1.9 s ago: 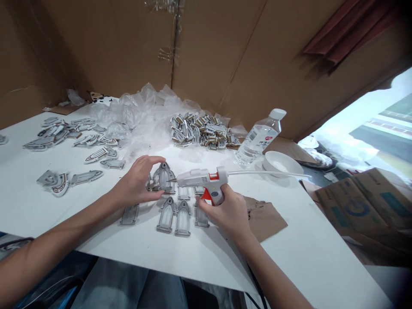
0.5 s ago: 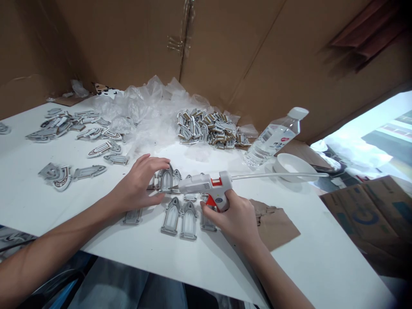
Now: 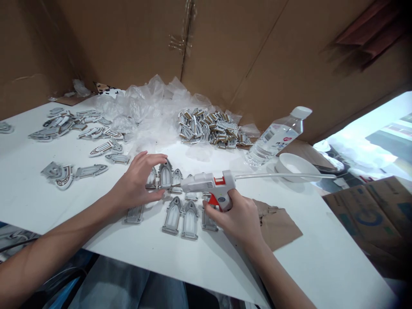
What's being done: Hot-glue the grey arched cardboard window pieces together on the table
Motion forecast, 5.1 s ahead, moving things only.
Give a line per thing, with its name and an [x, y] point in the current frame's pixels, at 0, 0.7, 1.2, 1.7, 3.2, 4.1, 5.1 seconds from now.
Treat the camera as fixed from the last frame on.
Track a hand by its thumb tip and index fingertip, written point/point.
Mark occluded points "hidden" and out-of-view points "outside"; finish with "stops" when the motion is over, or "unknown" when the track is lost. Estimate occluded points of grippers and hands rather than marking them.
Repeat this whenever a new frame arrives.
white hot glue gun with red trigger: [212, 185] [212, 185] [213, 185] [213, 185] [217, 181] [234, 175] [212, 186]
grey arched cardboard window piece: [165, 174] [173, 193] [173, 193] [172, 193] [154, 209] stops
grey arched cardboard window piece: [173, 215] [173, 215] [173, 215] [173, 215] [173, 215] [173, 199] [167, 194]
left hand: [162, 186]/[167, 163] [170, 207]/[172, 170] [171, 209]/[171, 172] [170, 207]/[171, 168] [148, 224]/[165, 181] [167, 214]/[178, 195] [161, 207]/[166, 180]
right hand: [210, 201]/[226, 207] [209, 200]/[228, 208] [215, 202]/[226, 208] [209, 199]/[230, 208] [213, 196]/[230, 203] [221, 190]/[240, 200] [209, 201]/[227, 210]

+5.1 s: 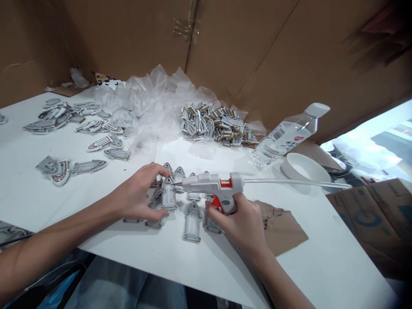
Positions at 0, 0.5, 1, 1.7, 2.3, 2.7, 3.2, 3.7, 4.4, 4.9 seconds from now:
grey arched cardboard window piece: [169, 194] [168, 197] [168, 197] [169, 193] [165, 182] stops
left hand: [162, 207]/[168, 179] [162, 210]/[169, 179] [163, 211]/[169, 181] [164, 206]/[170, 179] [160, 192]/[168, 174] [158, 190]/[167, 173] [159, 190]/[167, 174] stops

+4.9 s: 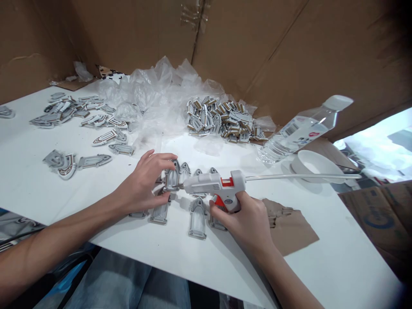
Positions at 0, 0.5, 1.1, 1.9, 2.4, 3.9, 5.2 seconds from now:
white hot glue gun with red trigger: [218, 185] [218, 186] [223, 184] [248, 171] [254, 169] [237, 177] [231, 180]
grey arched cardboard window piece: [172, 176] [172, 176] [170, 171] [180, 194] [179, 211] stops
grey arched cardboard window piece: [198, 219] [198, 219] [198, 219] [198, 219] [198, 219] [177, 170] [179, 183]
left hand: [166, 189]/[174, 172] [166, 189]/[173, 172] [166, 185]/[170, 166] [177, 212]/[180, 178] [178, 244]/[188, 203] [173, 183]/[171, 165] [174, 197]/[178, 175]
right hand: [217, 201]/[235, 211] [219, 202]/[235, 211] [218, 200]/[240, 211] [230, 186]/[252, 198] [236, 185]/[253, 195] [223, 195]/[242, 205] [224, 198]/[244, 208]

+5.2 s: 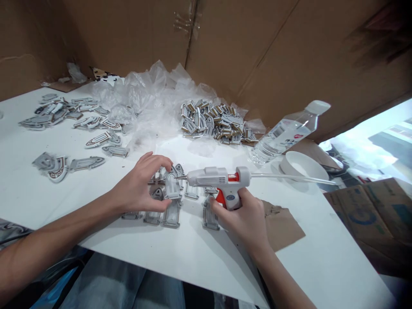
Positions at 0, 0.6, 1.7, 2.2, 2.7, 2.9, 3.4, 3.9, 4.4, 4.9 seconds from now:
grey arched cardboard window piece: [172, 184] [173, 185] [171, 174] [171, 174] [170, 172] [168, 170] [168, 170] [174, 186] stops
left hand: [167, 197]/[170, 175] [171, 199]/[174, 190] [166, 188]/[166, 172] [167, 188]/[166, 172] [166, 186]/[165, 170] [166, 184]/[163, 168] [165, 183]/[164, 167] [169, 200]/[171, 173] stops

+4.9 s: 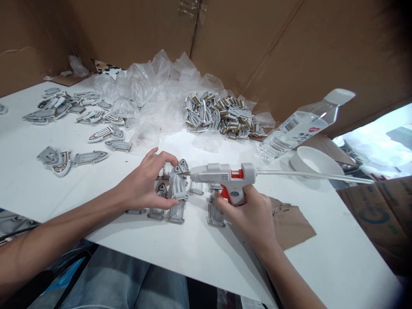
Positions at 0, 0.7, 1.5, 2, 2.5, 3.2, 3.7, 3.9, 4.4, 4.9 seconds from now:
white hot glue gun with red trigger: [227, 176] [229, 176] [227, 177] [233, 175] [265, 166] [271, 161] [265, 161] [264, 163] [267, 165] [270, 164]
grey arched cardboard window piece: [179, 183] [174, 170] [173, 166] [172, 162] [190, 207] [162, 177] [171, 213] [173, 218] [194, 215] [195, 215]
left hand: [175, 197]/[175, 169] [171, 184]/[170, 162] [172, 182]/[168, 161] [170, 177]/[165, 154] [187, 227]/[197, 192] [143, 177]/[162, 202] [139, 215]/[192, 220] [144, 224]/[187, 214] [196, 237]/[201, 209] [220, 236]/[224, 211]
right hand: [220, 194]/[239, 203] [221, 193]/[241, 202] [220, 196]/[243, 206] [225, 192]/[247, 202] [244, 177]/[259, 189] [247, 175]/[261, 187] [242, 176]/[253, 186] [241, 176]/[255, 187] [246, 178]/[261, 189] [248, 180]/[260, 189]

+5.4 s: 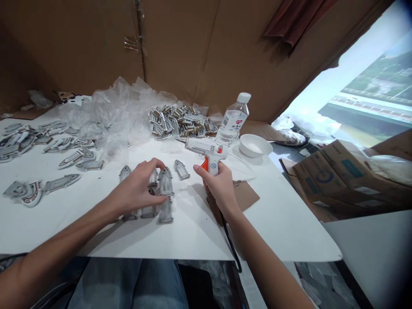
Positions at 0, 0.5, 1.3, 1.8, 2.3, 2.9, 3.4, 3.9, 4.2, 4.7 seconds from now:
white hot glue gun with red trigger: [209, 152] [191, 161] [182, 172] [183, 173] [184, 170] [185, 169] [181, 172] stops
grey arched cardboard window piece: [166, 181] [146, 180] [146, 188] [146, 187] [146, 186] [143, 178] stops
left hand: [168, 195]/[166, 172] [146, 191]/[139, 163] [143, 194]/[140, 166] [143, 195]/[139, 166] [143, 195]/[141, 165] [138, 186]/[138, 164] stops
right hand: [195, 165]/[211, 173] [181, 176]/[196, 180] [182, 184]/[194, 190] [184, 184]/[194, 190] [180, 182]/[194, 189] [181, 181]/[194, 187] [178, 184]/[194, 190] [181, 185]/[193, 191] stops

